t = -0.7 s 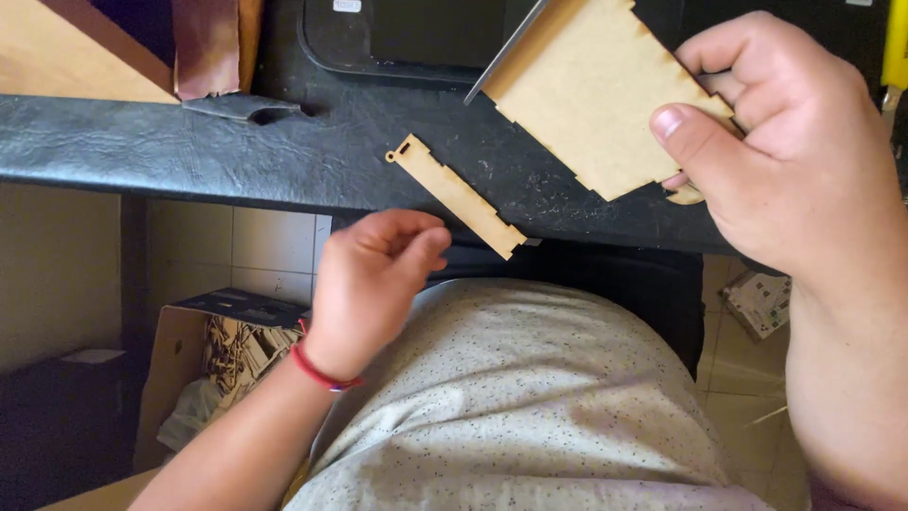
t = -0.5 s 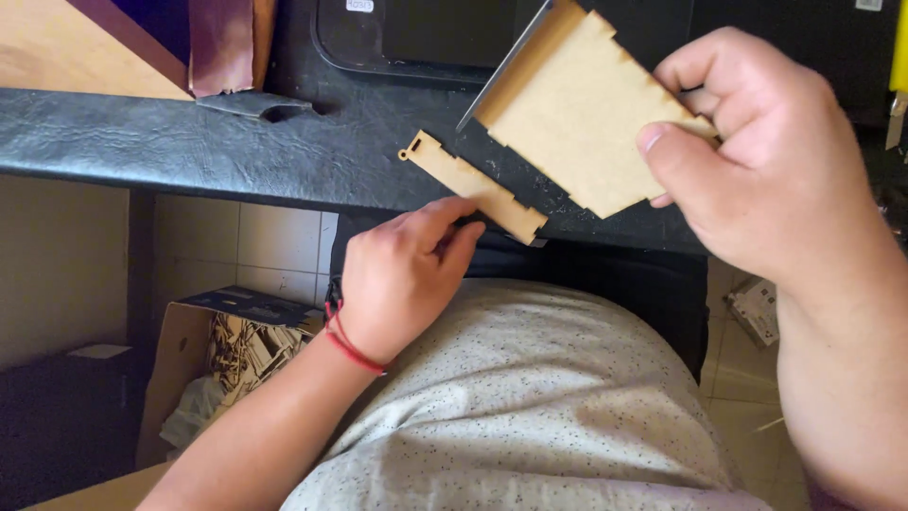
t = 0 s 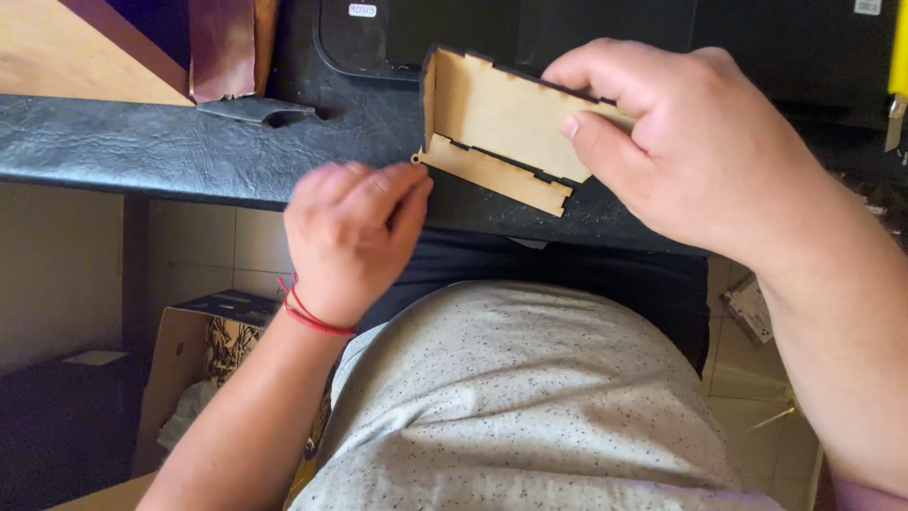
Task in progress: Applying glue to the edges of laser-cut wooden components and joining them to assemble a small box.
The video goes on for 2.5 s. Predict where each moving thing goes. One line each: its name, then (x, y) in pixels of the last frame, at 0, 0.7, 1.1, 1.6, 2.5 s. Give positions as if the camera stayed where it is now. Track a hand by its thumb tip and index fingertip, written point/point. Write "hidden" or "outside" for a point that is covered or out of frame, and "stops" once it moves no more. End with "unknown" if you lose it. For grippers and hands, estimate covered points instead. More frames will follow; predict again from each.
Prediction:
L-shaped wooden panel assembly: (511, 114) (499, 115) (499, 110) (500, 89) (483, 121)
left hand: (426, 173)/(418, 171) (420, 153)/(412, 133) (418, 150)/(412, 136) (407, 153)/(411, 144) (405, 127)/(411, 109)
right hand: (579, 119)/(558, 96) (571, 123)/(551, 100) (571, 121)/(551, 96) (568, 93)/(549, 50) (555, 138)/(540, 105)

